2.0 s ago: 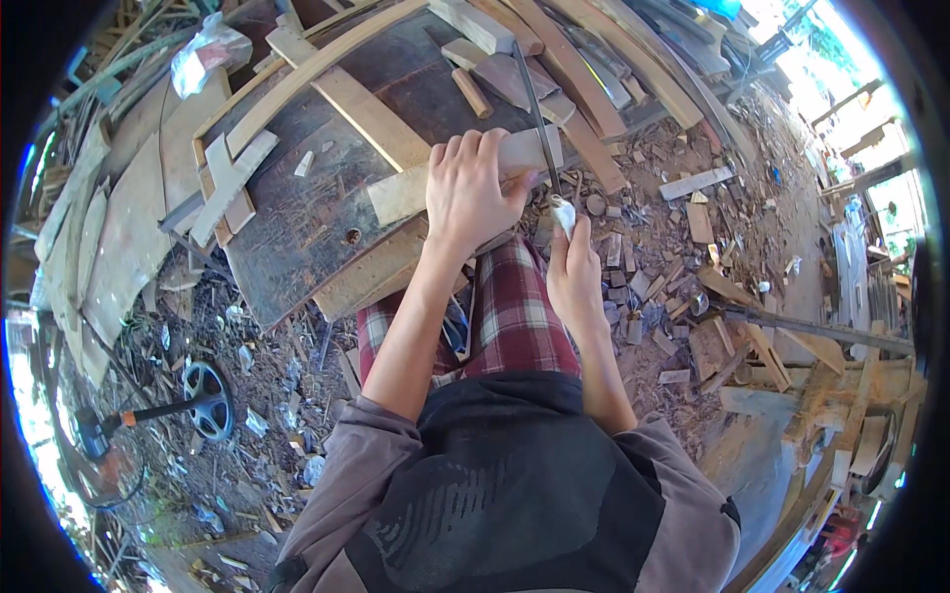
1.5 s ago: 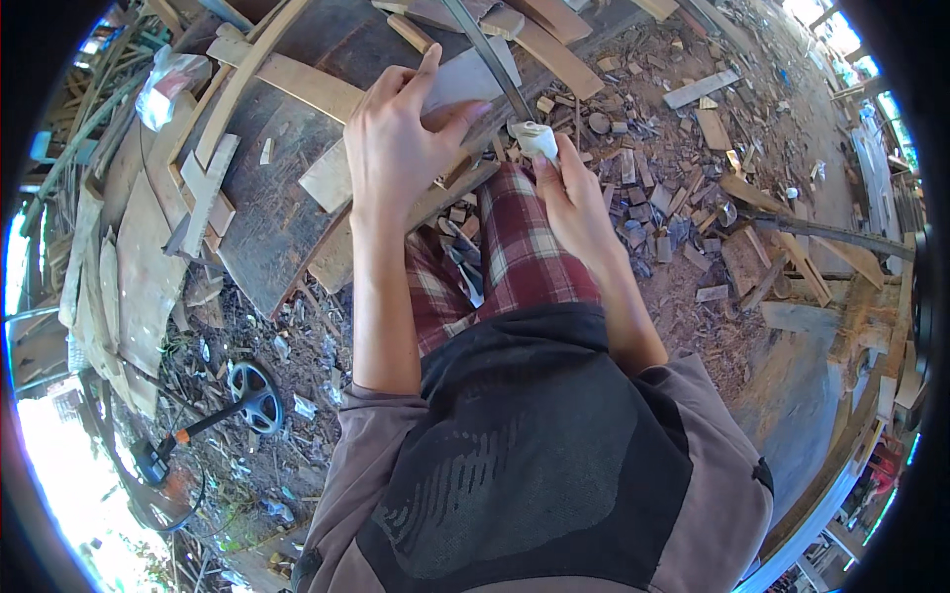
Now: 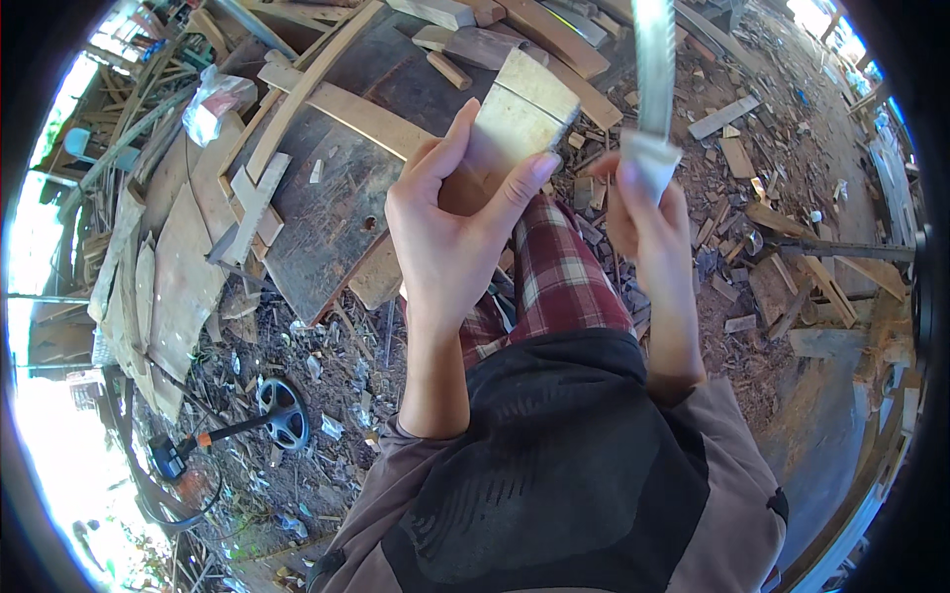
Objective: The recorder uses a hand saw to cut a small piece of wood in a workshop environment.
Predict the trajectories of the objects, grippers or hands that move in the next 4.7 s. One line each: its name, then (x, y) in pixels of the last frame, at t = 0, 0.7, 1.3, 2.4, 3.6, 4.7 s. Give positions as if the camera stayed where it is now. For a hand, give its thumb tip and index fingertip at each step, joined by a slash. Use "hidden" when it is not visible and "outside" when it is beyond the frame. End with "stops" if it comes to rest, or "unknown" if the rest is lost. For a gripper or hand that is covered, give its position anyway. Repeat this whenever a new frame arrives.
small pale wooden board: (490, 156) (490, 195) (362, 257) (362, 433) (293, 319) (311, 318)
metal blade with white wrapped handle: (653, 96) (620, 43) (436, 93) (417, 96) hidden hidden
wooden frame saw: (220, 252) (220, 252) (220, 252) (220, 252) (220, 252) (165, 308)
left hand: (544, 165)/(476, 113) (554, 193)/(495, 121) (391, 241)/(334, 216) (391, 420)/(343, 454) (299, 301)/(287, 344) (317, 294)/(290, 334)
right hand: (615, 170)/(593, 174) (573, 94)/(562, 131) (477, 125)/(489, 110) (447, 141)/(441, 96) (223, 197)/(223, 199) (131, 275)/(140, 255)

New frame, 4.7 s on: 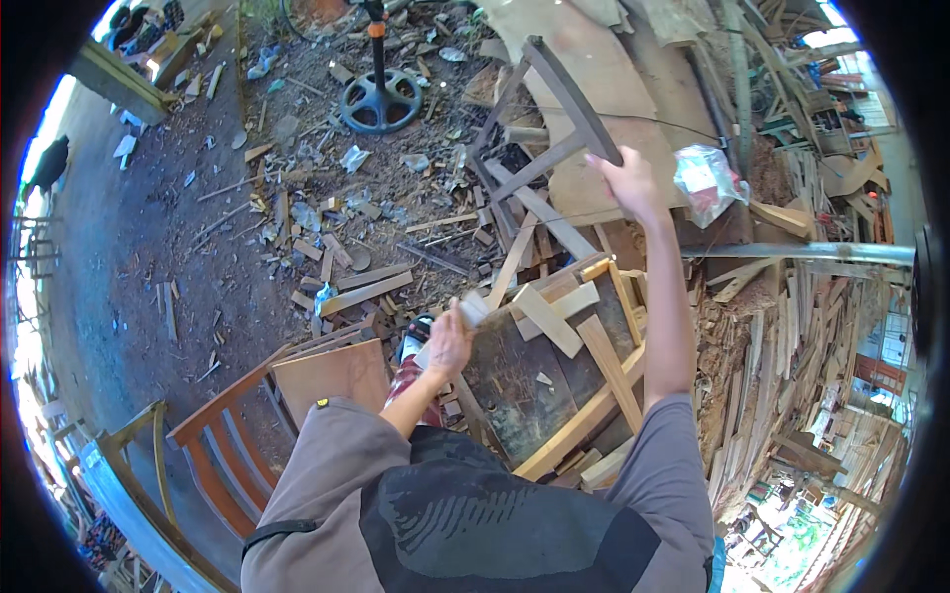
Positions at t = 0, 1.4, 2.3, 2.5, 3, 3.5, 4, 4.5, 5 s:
small pale wooden board: (457, 325) outside (331, 378) (331, 415) (381, 413) stops
wooden frame saw: (531, 168) (424, 526) (411, 496) (388, 488) (425, 426) (435, 440) (441, 446) (441, 417) (429, 427)
left hand: (473, 332)/(452, 299) (428, 551)/(410, 553) (366, 375)/(338, 340) (341, 410)/(330, 384) (395, 408)/(401, 389) (392, 413)/(384, 392) (294, 419)/(278, 401) (373, 406)/(361, 388) (380, 408)/(375, 391)
right hand: (588, 161)/(602, 170) (474, 512)/(461, 487) (454, 586)/(464, 588) (439, 554)/(448, 560) (456, 517)/(462, 523) (465, 519)/(471, 525) (474, 513)/(481, 518) (464, 504)/(470, 508) (457, 506)/(464, 510)

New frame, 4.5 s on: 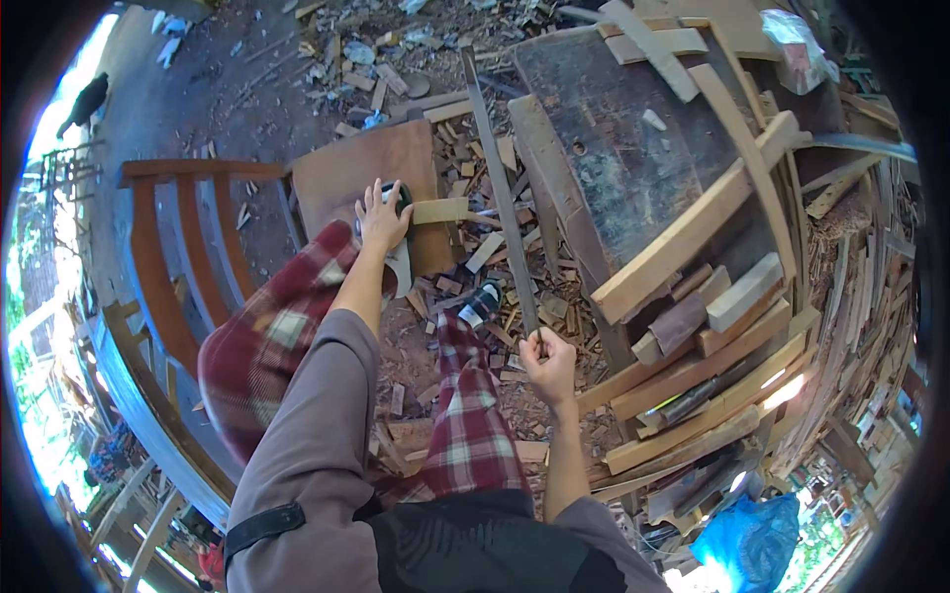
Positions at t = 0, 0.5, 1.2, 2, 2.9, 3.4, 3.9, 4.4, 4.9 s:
wooden frame saw: (500, 185) (484, 206) (464, 204) (472, 194) (481, 222) (472, 230) (451, 240) (451, 235) (449, 232)
left hand: (409, 208)/(397, 182) (420, 213)/(416, 189) (423, 213)/(420, 195) (422, 215)/(419, 200) (423, 207)/(419, 195) (425, 207)/(420, 195) (424, 187)/(418, 184) (461, 169)/(457, 179) (421, 189)/(406, 180)
right hand: (522, 343)/(530, 354) (511, 346)/(520, 354) (501, 316)/(504, 326) (501, 347)/(504, 354) (500, 364)/(502, 369) (491, 379)/(494, 381) (460, 356)/(472, 305) (435, 407)/(455, 322) (438, 350)/(447, 343)

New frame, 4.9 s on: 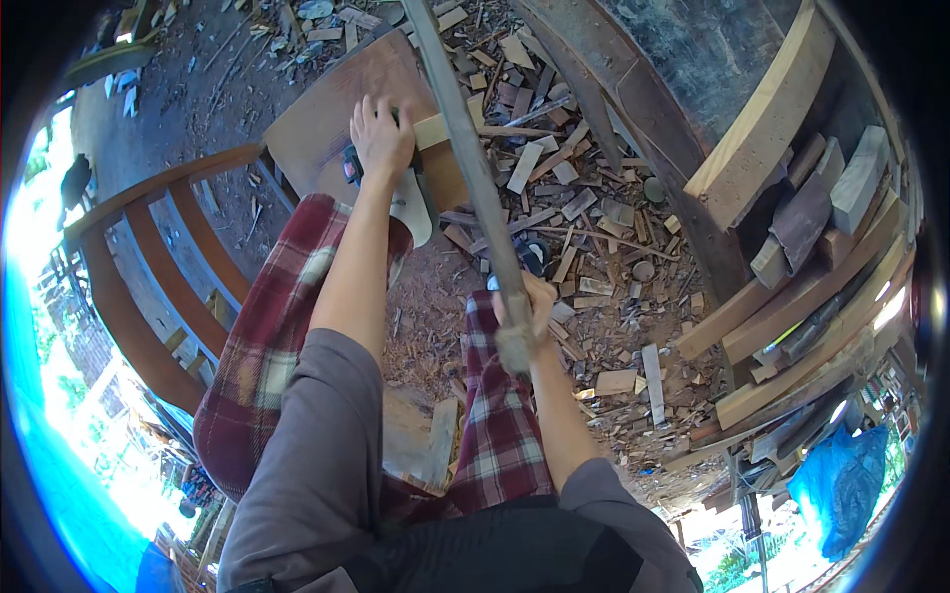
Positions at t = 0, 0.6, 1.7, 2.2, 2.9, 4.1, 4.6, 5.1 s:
small pale wooden board: (427, 132) (427, 132) (427, 132) (427, 132) (427, 132) (419, 125) (408, 127) (405, 132)
wooden frame saw: (468, 148) (513, 158) (510, 160) (519, 161) (510, 157) (521, 98) (500, 83) (515, 109)
left hand: (419, 109)/(400, 105) (447, 140)/(438, 108) (445, 129)/(429, 110) (452, 132)/(436, 110) (456, 129)/(442, 105) (448, 106)/(406, 85) (424, 101)/(395, 85) (421, 100)/(393, 83)
right hand: (489, 304)/(499, 293) (514, 320)/(518, 318) (537, 286)/(539, 283) (551, 319)/(553, 316) (544, 306)/(546, 298) (558, 244)/(559, 251) (549, 250)/(557, 251) (562, 310)/(571, 313)

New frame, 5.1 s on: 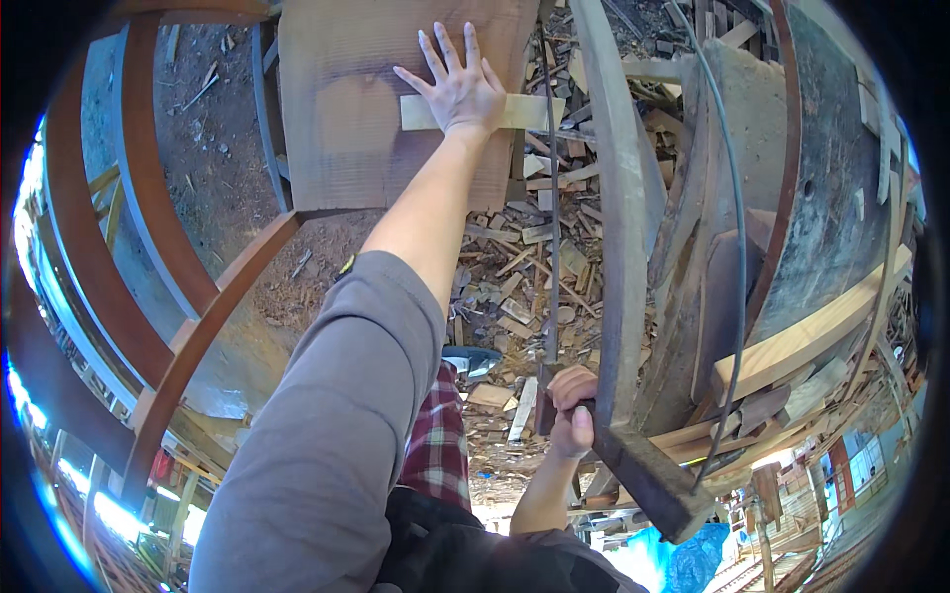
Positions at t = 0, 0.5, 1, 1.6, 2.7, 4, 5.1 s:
wooden frame saw: (620, 178) (622, 147) (591, 167) (636, 214) (640, 214) (602, 154) (612, 146)
right hand: (571, 414)/(565, 407) (577, 359)/(573, 366) (566, 342)/(566, 345) (562, 436)/(562, 427) (571, 462)/(566, 451) (569, 263)/(569, 268) (559, 325)/(560, 328)

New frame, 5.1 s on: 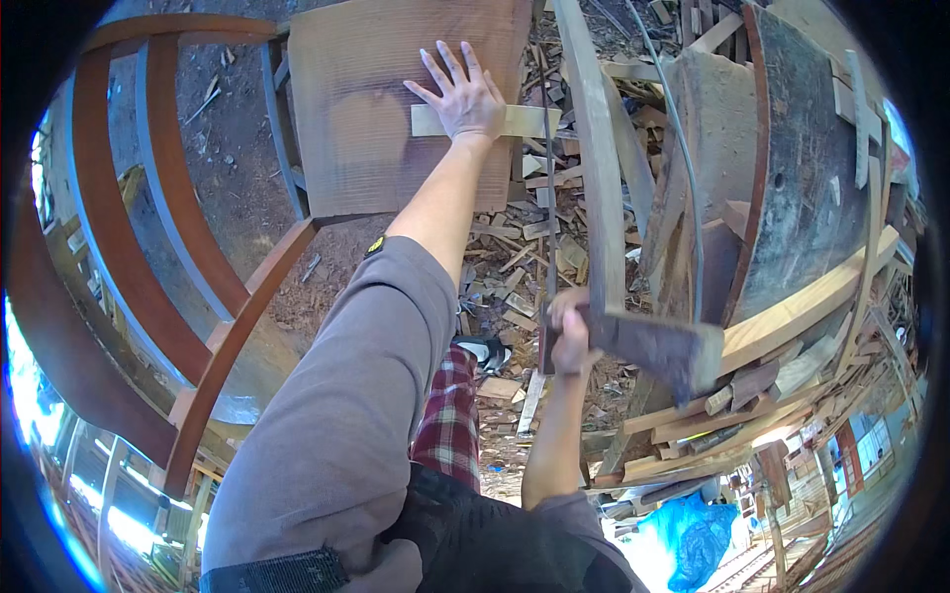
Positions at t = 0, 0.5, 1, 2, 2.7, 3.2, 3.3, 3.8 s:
wooden frame saw: (597, 148) (595, 171) (601, 204) (617, 207) (579, 147) (604, 200) (609, 204) (613, 185)
right hand: (558, 309)/(559, 312) (558, 340)/(561, 345) (553, 397)/(554, 397) (577, 413)/(574, 406) (561, 275)/(564, 277) (576, 375)/(575, 379) (569, 394)/(568, 395) (572, 315)/(569, 318)

